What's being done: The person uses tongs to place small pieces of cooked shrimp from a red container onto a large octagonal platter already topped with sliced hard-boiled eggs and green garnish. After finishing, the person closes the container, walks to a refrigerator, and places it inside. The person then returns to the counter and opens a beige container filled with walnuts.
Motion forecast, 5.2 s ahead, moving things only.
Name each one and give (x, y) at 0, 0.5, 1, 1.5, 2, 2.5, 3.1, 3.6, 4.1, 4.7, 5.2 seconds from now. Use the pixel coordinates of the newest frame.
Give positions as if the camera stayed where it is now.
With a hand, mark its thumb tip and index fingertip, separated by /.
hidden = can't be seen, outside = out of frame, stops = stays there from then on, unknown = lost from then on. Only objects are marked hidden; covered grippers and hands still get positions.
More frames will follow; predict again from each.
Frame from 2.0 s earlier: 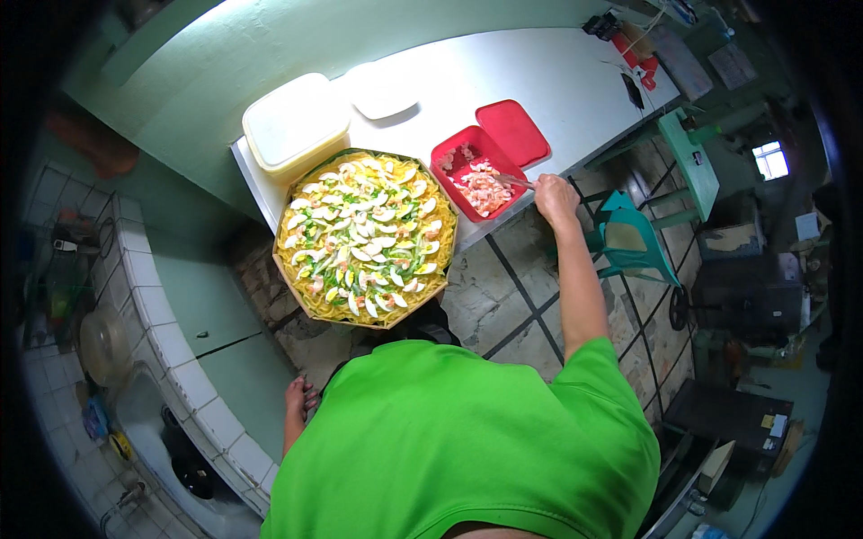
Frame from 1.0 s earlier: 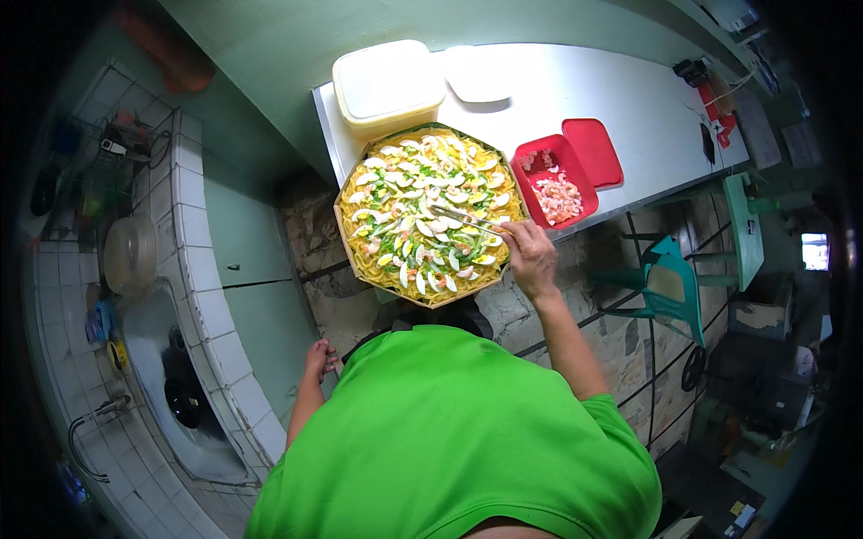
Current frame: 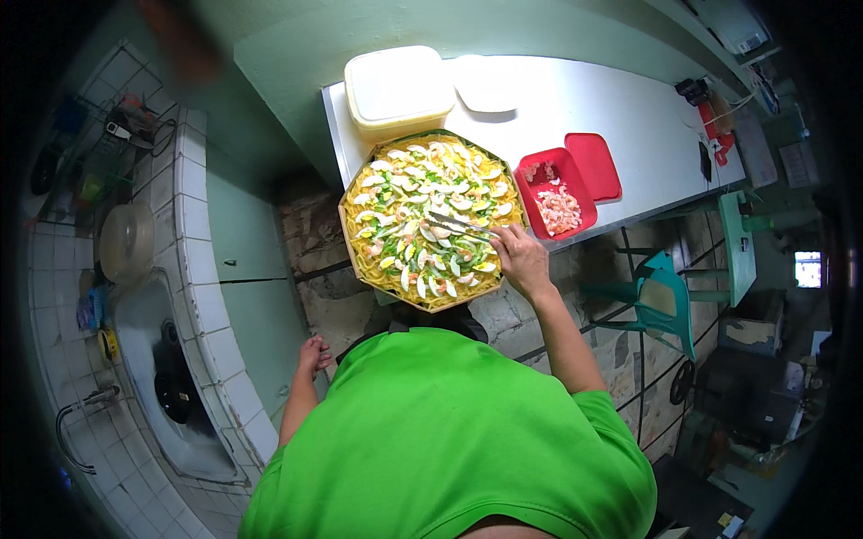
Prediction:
metal tongs: (462, 226) (441, 202) (440, 187) (585, 202) (566, 186) (515, 221) (509, 228) (491, 231) (506, 233) (507, 230) (495, 237)
right hand: (495, 240)/(495, 233) (474, 217)/(475, 211) (475, 200)/(476, 196) (600, 215)/(601, 220) (591, 209)/(591, 206) (548, 240)/(547, 234) (541, 243)/(539, 240) (522, 245)/(522, 243) (540, 250)/(541, 247) (538, 252)/(537, 248) (523, 253)/(524, 252)

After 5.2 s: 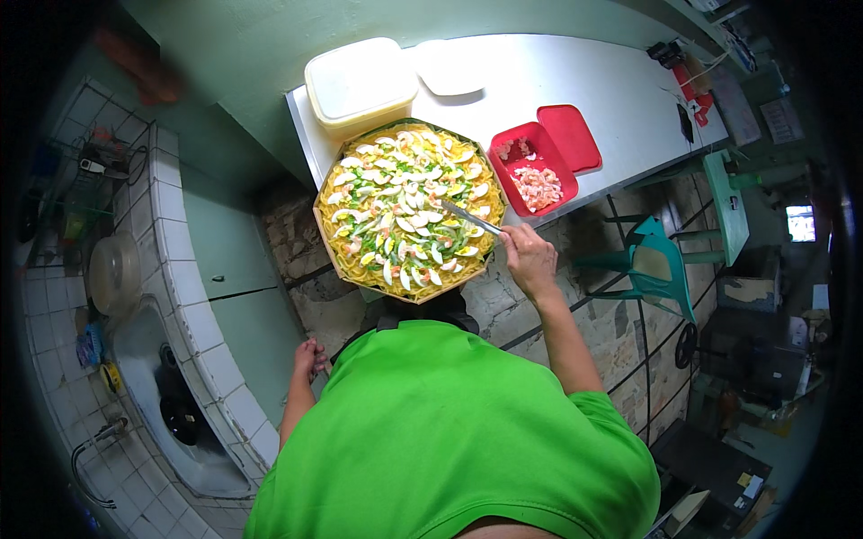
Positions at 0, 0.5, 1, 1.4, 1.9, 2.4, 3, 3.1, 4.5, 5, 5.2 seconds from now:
metal tongs: (473, 220) (468, 222) (467, 222) (483, 211) (468, 210) (493, 207) (480, 202) (475, 202) (526, 166) (562, 161) (558, 168)
right hand: (503, 233)/(505, 232) (498, 234)/(499, 234) (496, 235)/(498, 236) (518, 229)/(517, 227) (505, 224)/(503, 218) (533, 227)/(535, 219) (518, 222)/(516, 216) (512, 221)/(511, 215) (545, 178)/(549, 178) (581, 176)/(582, 180) (576, 181)/(578, 187)

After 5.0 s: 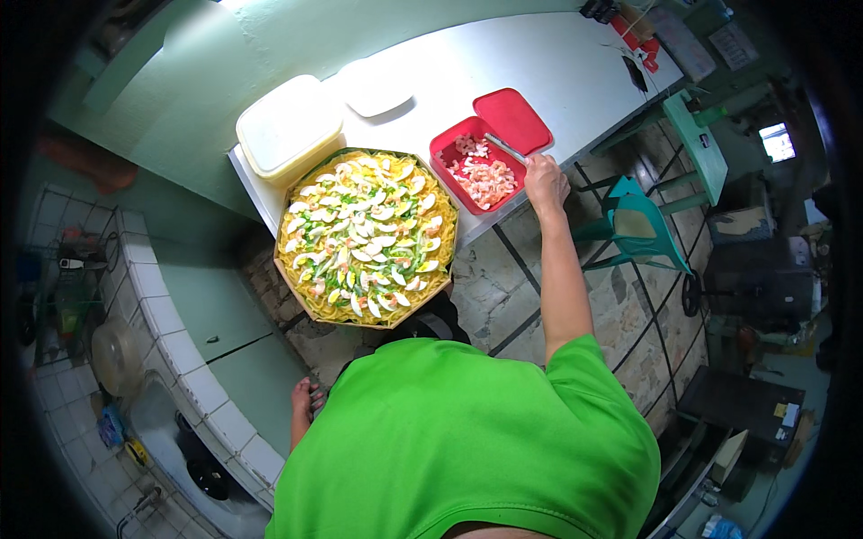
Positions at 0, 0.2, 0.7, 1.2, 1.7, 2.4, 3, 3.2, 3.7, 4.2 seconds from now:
metal tongs: (507, 150) (505, 157) (484, 162) (415, 229) (509, 165) (501, 147) (443, 175) (467, 167) (388, 219) (436, 230)
left hand: (306, 377)/(307, 375) (306, 379)/(308, 378) (307, 377)/(309, 375) (313, 378)/(316, 377) (312, 379)/(314, 378) (311, 382)/(313, 380) (319, 388)/(322, 387) (318, 392)/(320, 391) (319, 379)/(321, 377) (320, 394)/(322, 393)
right hand: (529, 159)/(532, 163) (526, 165)/(530, 171) (512, 173)/(515, 174) (450, 233)/(449, 230) (537, 173)/(538, 177) (528, 161)/(529, 162) (477, 176)/(475, 188) (500, 175)/(495, 182) (425, 214)/(426, 217) (475, 227)/(471, 231)

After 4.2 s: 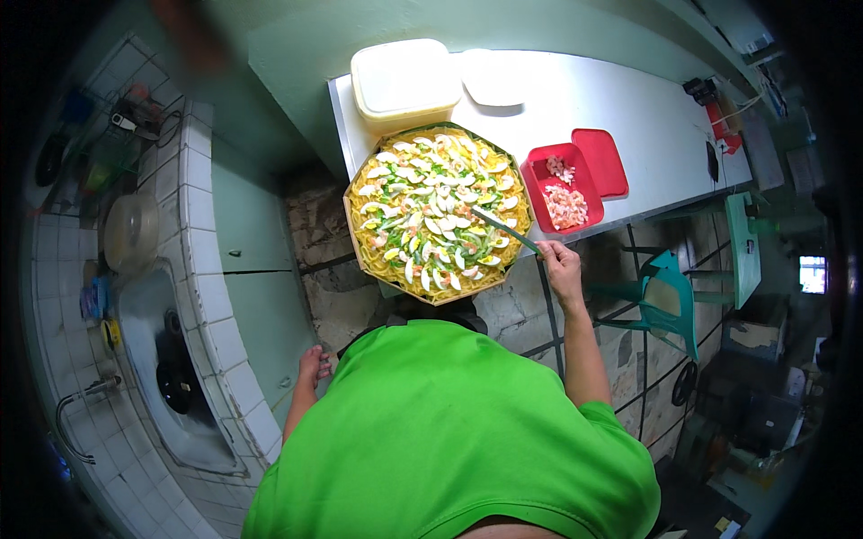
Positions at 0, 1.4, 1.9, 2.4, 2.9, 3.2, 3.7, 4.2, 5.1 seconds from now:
metal tongs: (507, 230) (485, 223) (510, 178) (475, 178) (594, 158) (595, 202) (593, 183) (590, 170) (566, 225)
right hand: (543, 242)/(537, 244) (522, 239)/(518, 238) (540, 194)/(532, 201) (505, 185)/(504, 195) (610, 187)/(608, 188) (610, 213)/(613, 219) (604, 197)/(606, 201) (607, 184)/(607, 188) (595, 249)/(594, 246)

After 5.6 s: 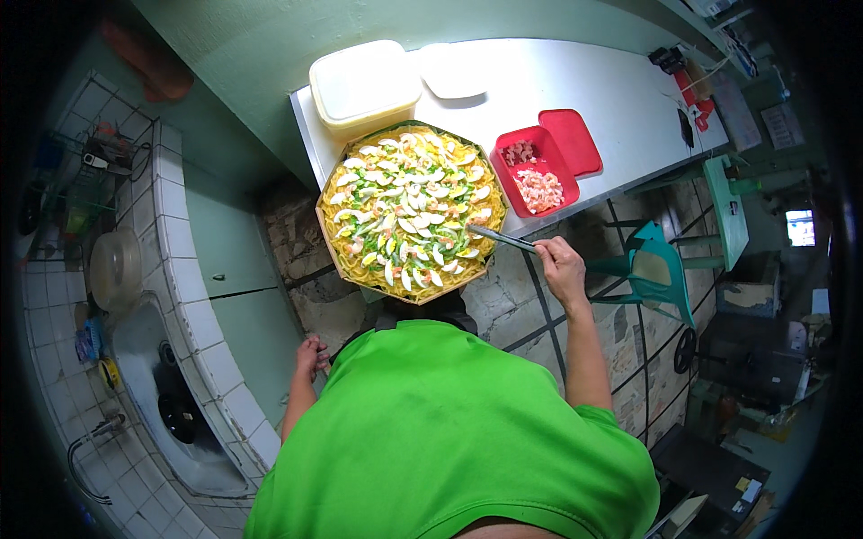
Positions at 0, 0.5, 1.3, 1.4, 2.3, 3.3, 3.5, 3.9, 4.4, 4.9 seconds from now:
metal tongs: (503, 239) (534, 217) (550, 199) (562, 183) (566, 186) (572, 189) (574, 197) (568, 200) (576, 200) (556, 180)
left hand: (316, 336)/(319, 336) (313, 345)/(315, 345) (329, 342)/(329, 341) (332, 345)/(332, 344) (351, 352)/(352, 353) (354, 309)/(354, 313) (338, 336)/(340, 338) (331, 335)/(331, 336) (332, 334)/(332, 334) (328, 339)/(330, 340)
right hand: (541, 247)/(539, 245) (571, 237)/(569, 234) (576, 192)/(578, 188) (581, 187)/(582, 184) (590, 190)/(591, 187) (576, 206)/(573, 204) (594, 215)/(593, 212) (590, 211)/(589, 214) (598, 212)/(598, 216) (590, 204)/(585, 201)

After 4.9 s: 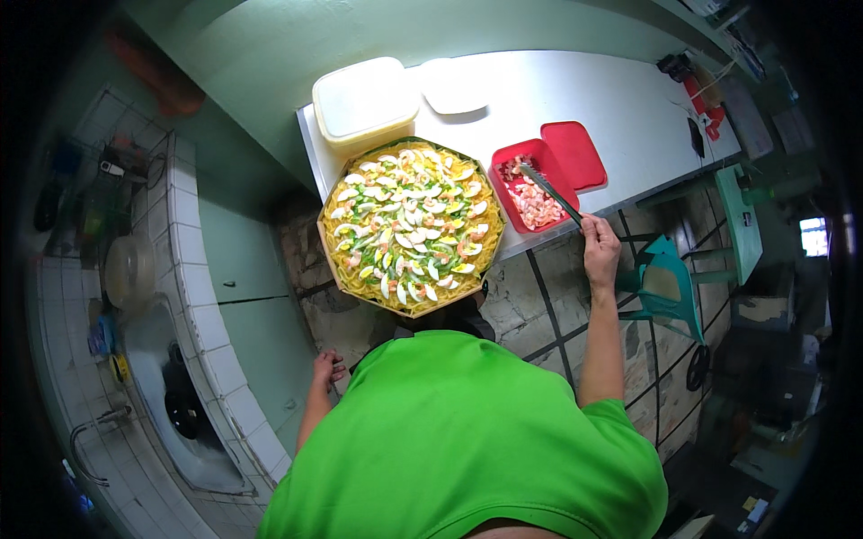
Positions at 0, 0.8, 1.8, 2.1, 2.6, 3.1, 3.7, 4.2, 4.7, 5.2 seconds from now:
metal tongs: (553, 194) (482, 190) (440, 246) (430, 241) (407, 241) (409, 220) (426, 222) (427, 242) (434, 222) (425, 213)
left hand: (332, 348)/(335, 349) (343, 395)/(345, 395) (334, 387)/(339, 398) (333, 389)/(335, 390) (342, 389)/(341, 383) (341, 387)/(341, 382) (340, 387)/(341, 383) (335, 379)/(338, 377) stops
right hand: (587, 218)/(583, 215) (521, 200)/(517, 199) (476, 242)/(476, 244) (467, 240)/(468, 239) (441, 239)/(446, 238) (438, 216)/(446, 216) (460, 223)/(464, 221) (458, 243)/(463, 242) (468, 224)/(471, 222) (456, 213)/(460, 213)

